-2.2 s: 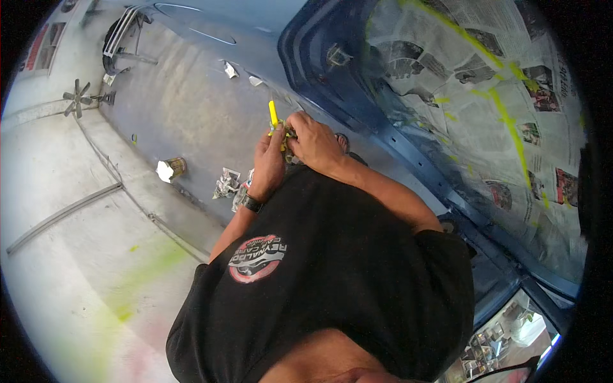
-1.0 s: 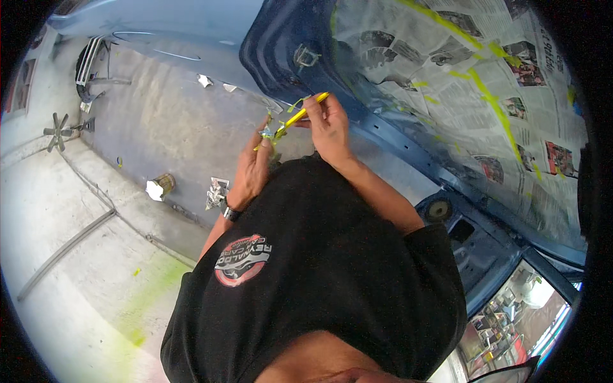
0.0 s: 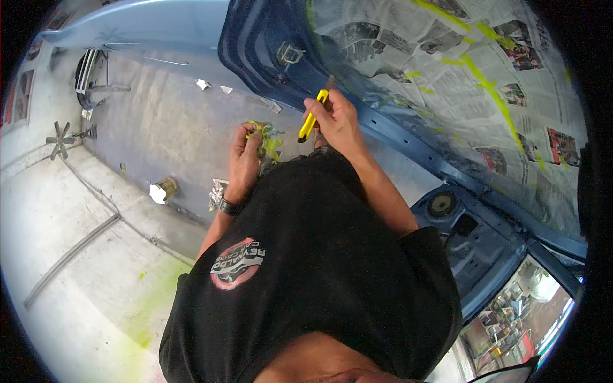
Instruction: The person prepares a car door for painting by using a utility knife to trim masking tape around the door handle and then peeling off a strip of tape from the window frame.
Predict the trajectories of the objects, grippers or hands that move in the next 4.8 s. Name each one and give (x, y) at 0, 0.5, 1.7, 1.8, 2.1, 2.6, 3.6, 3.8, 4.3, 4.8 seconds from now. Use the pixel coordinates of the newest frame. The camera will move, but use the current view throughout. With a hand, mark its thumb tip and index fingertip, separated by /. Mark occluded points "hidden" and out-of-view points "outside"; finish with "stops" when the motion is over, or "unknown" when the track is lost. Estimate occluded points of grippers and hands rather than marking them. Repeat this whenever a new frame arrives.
yellow utility knife: (313, 115) (322, 90) (316, 71) (316, 73) (304, 90) (305, 87) (296, 132) (298, 130) (289, 134) (312, 130)
crumpled wad of yellow-green masking tape: (267, 142) (272, 145) (229, 159) (229, 158) (235, 155) (233, 155) (274, 142) (274, 141) (267, 148) (269, 144)
left hand: (257, 132)/(261, 129) (261, 132)/(269, 135) (218, 145)/(226, 148) (219, 144)/(227, 147) (225, 142)/(232, 144) (224, 142)/(231, 145) (267, 133)/(276, 135) (265, 131)/(274, 130) (260, 134)/(266, 132) (272, 136)/(269, 123)
right hand: (307, 103)/(314, 106) (305, 73)/(309, 74) (302, 67)/(308, 68) (304, 68)/(309, 69) (295, 74)/(302, 64) (295, 67)/(298, 69) (279, 138)/(288, 137) (279, 135)/(289, 135) (275, 137)/(282, 138) (293, 132)/(280, 133)

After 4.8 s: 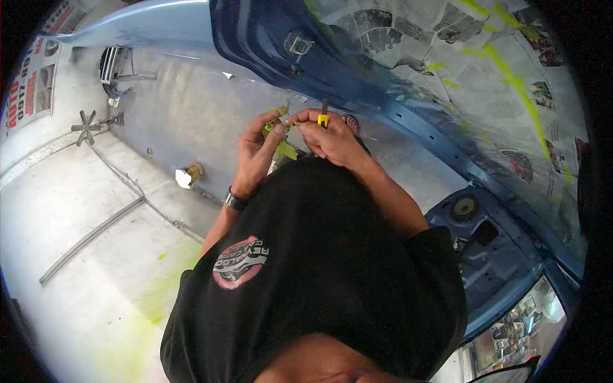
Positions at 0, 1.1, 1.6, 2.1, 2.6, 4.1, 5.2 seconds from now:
yellow utility knife: (323, 123) hidden (348, 49) (339, 41) hidden hidden hidden
left hand: (282, 128)/(280, 115) (264, 122)/(273, 123) (269, 126)/(279, 128) (270, 126)/(280, 127) (273, 133)/(281, 135) (278, 118)/(286, 117) (268, 122)/(277, 126)
right hand: (302, 125)/(290, 126) (334, 95)/(335, 95) (338, 52)/(343, 48) (338, 46)/(339, 38) (340, 53)/(329, 43) (321, 51)/(317, 46) (320, 56)/(322, 53)

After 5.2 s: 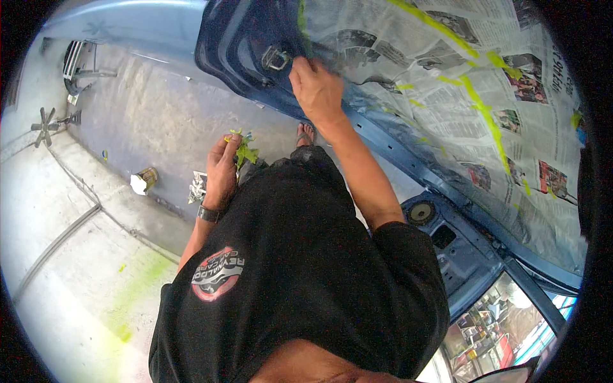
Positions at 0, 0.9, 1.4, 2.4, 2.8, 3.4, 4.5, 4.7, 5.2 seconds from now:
yellow utility knife: hidden hidden (309, 70) (301, 67) (308, 69) hidden (308, 64) (309, 62) (302, 93)
crumpled wad of yellow-green masking tape: (244, 149) (245, 153) (244, 153) (240, 152) (238, 156) (241, 154) (235, 156) (234, 156) (229, 158)
left hand: (235, 136)/(244, 140) (236, 139)/(244, 143) (234, 139)/(244, 142) (231, 138)/(240, 141) (230, 144)/(237, 145) (233, 141)/(240, 142) (224, 142)/(233, 145) (225, 143)/(233, 143) (218, 146)/(225, 148)
right hand: (294, 70)/(297, 68) (292, 66)/(298, 66) (293, 63)/(294, 59) (290, 60)/(293, 61) (292, 63)/(291, 57) (290, 55)/(293, 55) (293, 59)/(293, 55) (293, 57)/(292, 52) (294, 57)/(289, 56)

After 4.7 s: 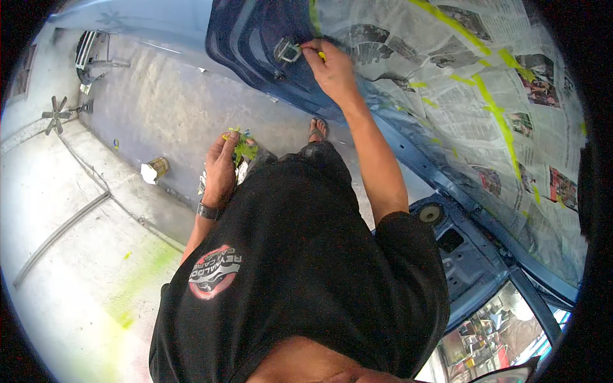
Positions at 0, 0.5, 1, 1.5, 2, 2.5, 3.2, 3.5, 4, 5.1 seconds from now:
yellow utility knife: (322, 56) (315, 87) (311, 98) (299, 92) (289, 87) (284, 94) (288, 93) (285, 93) (291, 130) (308, 118)
crumpled wad of yellow-green masking tape: (244, 146) (239, 149) (237, 147) (237, 148) (229, 146) (226, 145) (225, 146) (224, 143) (243, 139) (252, 128)
left hand: (235, 133)/(244, 134) (229, 137)/(236, 139) (229, 133)/(236, 137) (230, 132)/(237, 137) (221, 131)/(228, 135) (220, 130)/(228, 134) (218, 130)/(225, 135) (217, 129)/(225, 132) (237, 126)/(246, 128) (243, 113)/(251, 117)
right hand: (306, 51)/(305, 46) (307, 51)/(302, 50) (318, 56)/(312, 57) (304, 49)/(304, 53) (300, 47)/(296, 53) (304, 54)/(298, 58) (300, 52)/(298, 60) (291, 55)/(291, 62) (277, 110)/(276, 109) (308, 86)/(298, 85)

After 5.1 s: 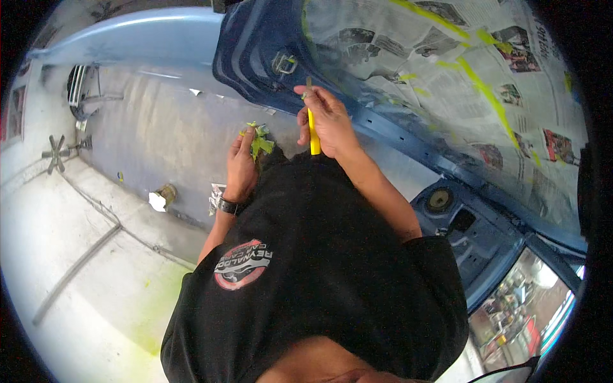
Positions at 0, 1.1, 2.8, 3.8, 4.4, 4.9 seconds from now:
yellow utility knife: (312, 124) (296, 107) (284, 98) (291, 100) (292, 100) (312, 123)
crumpled wad of yellow-green masking tape: (260, 142) (245, 122) (241, 124) (240, 127) (238, 127) (251, 131)
left hand: (248, 128)/(257, 131) (243, 106)/(250, 113) (238, 108)/(245, 113) (237, 110)/(243, 114) (235, 110)/(242, 116) (249, 117)/(257, 122)
right hand: (308, 93)/(297, 94) (295, 81)/(307, 73) (286, 83)/(292, 75) (292, 83)/(299, 80) (289, 83)/(298, 79) (306, 112)/(318, 99)

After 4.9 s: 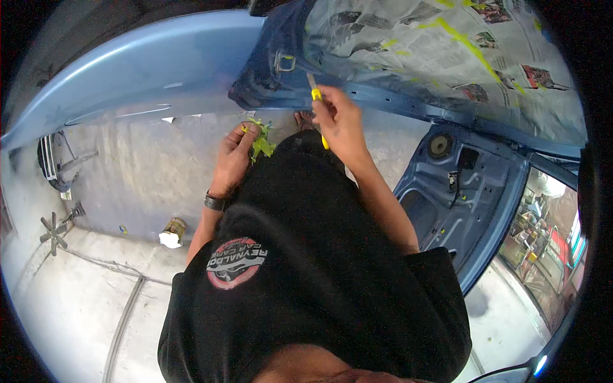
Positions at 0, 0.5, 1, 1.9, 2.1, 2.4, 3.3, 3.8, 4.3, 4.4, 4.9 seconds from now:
yellow utility knife: (320, 115) (322, 75) (324, 34) (303, 52) (302, 52) (300, 51) (301, 51) (302, 52) (294, 54) stops
crumpled wad of yellow-green masking tape: (261, 140) (292, 140) (305, 154) (297, 156) (298, 156) (298, 155) (297, 156) (296, 155) (296, 151) stops
left hand: (254, 127)/(263, 129) (284, 131)/(289, 131) (294, 147)/(301, 145) (285, 150)/(292, 146) (286, 149)/(293, 146) (286, 149)/(293, 146) (286, 149)/(294, 146) (283, 148)/(292, 146) stops
right hand: (312, 106)/(318, 90) (328, 70)/(316, 60) (317, 50)/(295, 49) (309, 54)/(301, 50) (308, 52)/(300, 49) (308, 52)/(300, 47) (308, 51)/(299, 47) (308, 52)/(299, 47) (312, 58)/(299, 54) (313, 63)/(297, 58) (307, 53)/(297, 50)

